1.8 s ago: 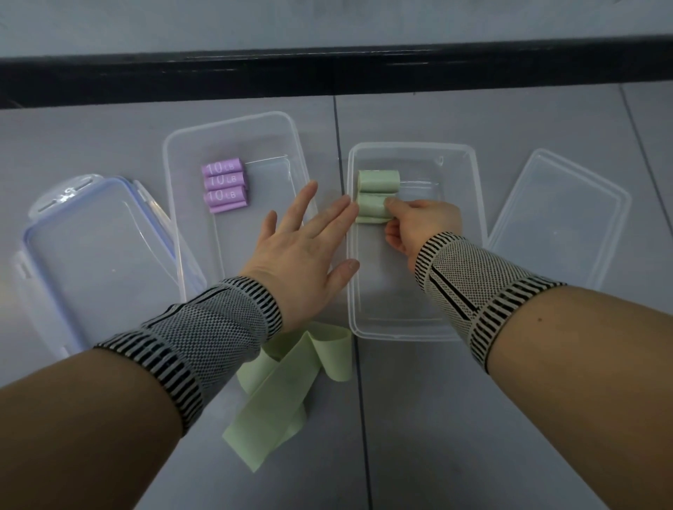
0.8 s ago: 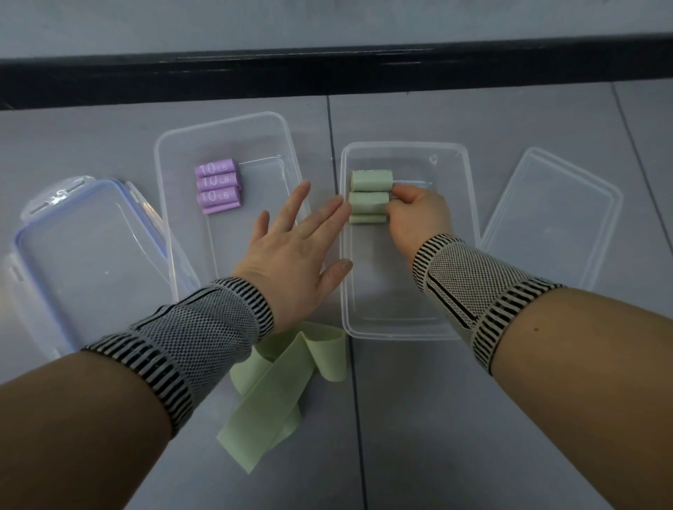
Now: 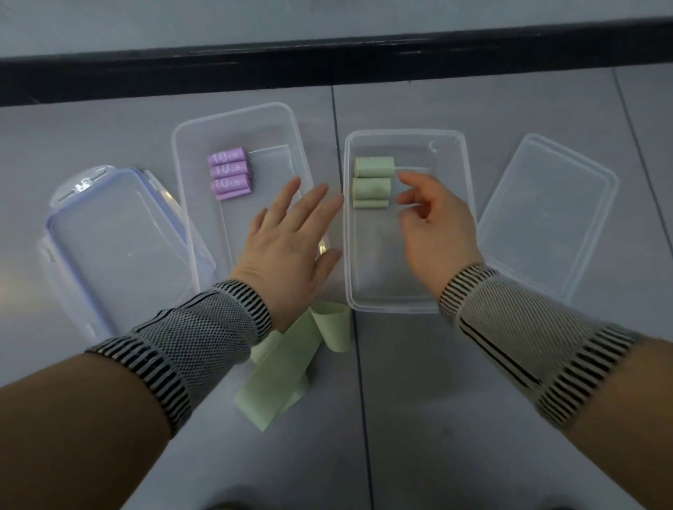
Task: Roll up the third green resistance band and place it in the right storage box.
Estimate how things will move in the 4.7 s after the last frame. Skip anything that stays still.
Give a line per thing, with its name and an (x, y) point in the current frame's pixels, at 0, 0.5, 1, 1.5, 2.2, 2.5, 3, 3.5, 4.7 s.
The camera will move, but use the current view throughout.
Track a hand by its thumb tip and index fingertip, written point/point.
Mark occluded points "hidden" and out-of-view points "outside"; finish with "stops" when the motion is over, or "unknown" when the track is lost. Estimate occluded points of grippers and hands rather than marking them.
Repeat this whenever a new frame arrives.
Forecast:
green 30 lb resistance band: (288, 363) (292, 349) (303, 329) (358, 420) (361, 362) (363, 375) (361, 356) (362, 355) (335, 360)
left hand: (339, 247)/(337, 195) (276, 372)/(284, 349) (302, 397)/(302, 386) (303, 378)/(287, 373) (268, 386)/(273, 369) (256, 381)/(251, 378) (247, 373)/(246, 374) (243, 377)/(245, 372) (310, 373)/(304, 363)
right hand: (409, 205)/(395, 170) (320, 363)/(304, 331) (355, 369)/(344, 338) (387, 379)/(390, 355) (447, 363)/(448, 359) (460, 365)/(459, 363) (464, 365)/(470, 366) (471, 362)/(476, 362) (353, 371)/(356, 360)

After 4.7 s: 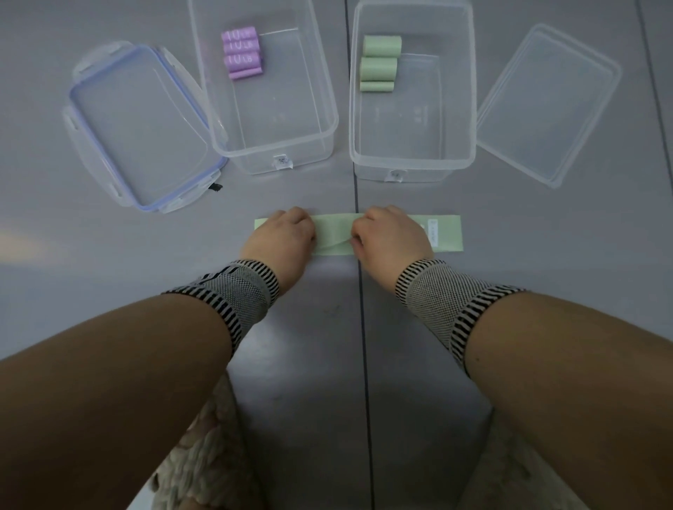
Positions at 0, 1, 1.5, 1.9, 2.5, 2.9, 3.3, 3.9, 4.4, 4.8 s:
green 30 lb resistance band: (336, 233) (348, 232) (332, 235) (369, 190) hidden hidden hidden hidden hidden hidden
left hand: (314, 234)/(308, 231) (386, 268)/(401, 242) (414, 228)/(408, 210) (349, 187)/(358, 202) unknown
right hand: (353, 229)/(356, 227) (459, 235)/(475, 226) (436, 212)/(421, 208) (384, 173)/(382, 156) unknown

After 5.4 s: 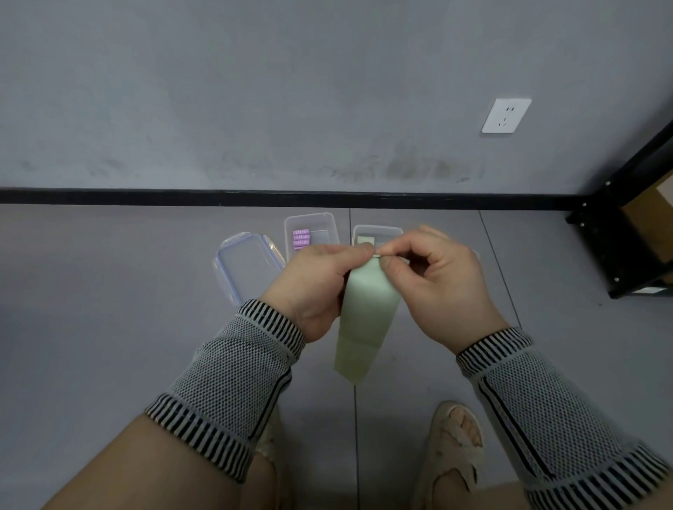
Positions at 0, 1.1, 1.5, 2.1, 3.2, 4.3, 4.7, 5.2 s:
green 30 lb resistance band: (368, 307) (376, 294) (377, 298) (380, 295) (382, 298) (376, 286) (363, 276) (353, 307)
left hand: (369, 248)/(381, 263) (382, 241)/(383, 259) (374, 251)/(381, 254) (375, 260)/(385, 251) (381, 265)/(385, 252) (381, 241)/(390, 233) (367, 242)/(376, 252) (371, 278)/(376, 291)
right hand: (384, 254)/(376, 256) (392, 245)/(392, 258) (392, 250)/(395, 251) (390, 263)/(395, 256) (391, 255)/(387, 257) (396, 254)/(396, 257) (376, 269)/(377, 256) (362, 326)/(354, 272)

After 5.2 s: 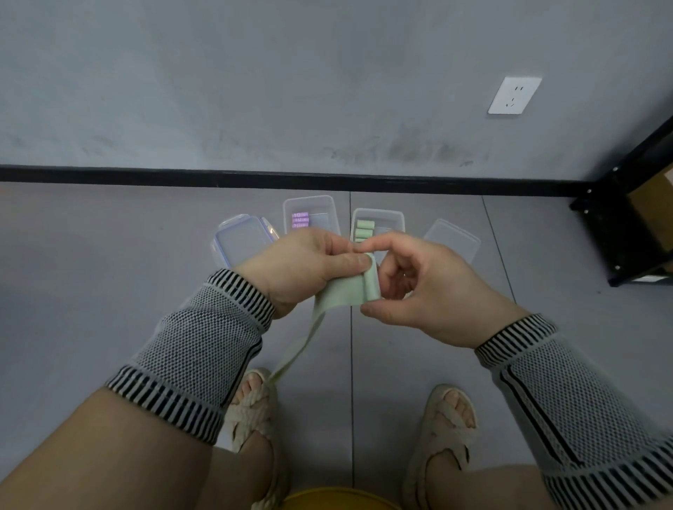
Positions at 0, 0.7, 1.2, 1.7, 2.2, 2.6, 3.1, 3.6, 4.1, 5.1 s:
green 30 lb resistance band: (350, 288) (359, 262) (370, 262) (368, 267) (377, 268) (383, 257) (370, 261) (366, 268) (370, 265) (378, 252)
left hand: (370, 260)/(374, 272) (363, 220)/(369, 230) (364, 228)/(374, 230) (366, 230)/(371, 224) (369, 228)/(373, 221) (377, 226)/(376, 249) (370, 211)/(381, 235) (371, 222)/(374, 238) (367, 224)/(378, 226) (366, 227)/(369, 223)
right hand: (359, 308)/(351, 253) (377, 236)/(381, 232) (388, 233)/(390, 225) (386, 239)/(386, 224) (388, 235)/(386, 229) (393, 231)/(395, 221) (380, 237)/(384, 225) (388, 233)/(378, 228) (387, 240)/(384, 227) (391, 238)/(390, 219)

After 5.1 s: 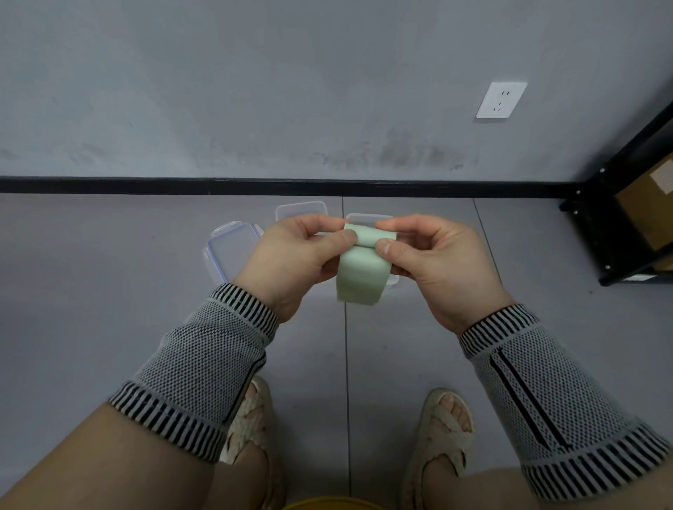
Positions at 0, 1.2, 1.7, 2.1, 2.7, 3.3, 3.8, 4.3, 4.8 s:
green 30 lb resistance band: (365, 260) (368, 260) (362, 264) (359, 272) (361, 261) (370, 258) (352, 269) (363, 267) (367, 263)
left hand: (353, 235)/(356, 231) (351, 241)/(366, 233) (353, 241)/(365, 233) (371, 247)/(365, 240) (353, 236)/(355, 230) (357, 246)/(357, 233) (348, 245)/(357, 234) (349, 236)/(364, 242) (355, 245)/(380, 229)
right hand: (378, 246)/(376, 227) (390, 243)/(379, 245) (377, 249)/(379, 247) (368, 258)/(377, 247) (379, 237)/(377, 229) (382, 241)/(381, 226) (367, 256)/(371, 246) (378, 252)/(363, 250) (390, 242)/(377, 246)

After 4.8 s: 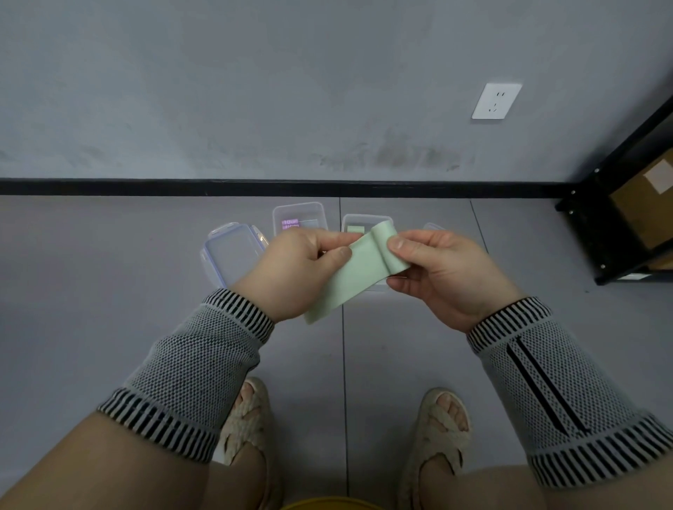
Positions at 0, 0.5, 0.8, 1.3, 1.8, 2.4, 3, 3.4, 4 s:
green 30 lb resistance band: (362, 263) (358, 266) (355, 269) (352, 284) (354, 260) (366, 257) (373, 253) (360, 255) (361, 260)
left hand: (350, 245)/(374, 229) (351, 246)/(356, 230) (357, 247)/(358, 230) (360, 240)/(357, 253) (344, 230)/(343, 233) (352, 231)/(356, 218) (354, 230)/(369, 213) (343, 228)/(350, 220) (351, 240)/(352, 229)
right hand: (385, 242)/(372, 246) (372, 248)/(371, 242) (361, 257)/(372, 242) (352, 269)/(357, 249) (363, 252)/(364, 235) (377, 236)/(375, 226) (384, 237)/(381, 227) (373, 242)/(379, 227) (371, 244)/(373, 231)

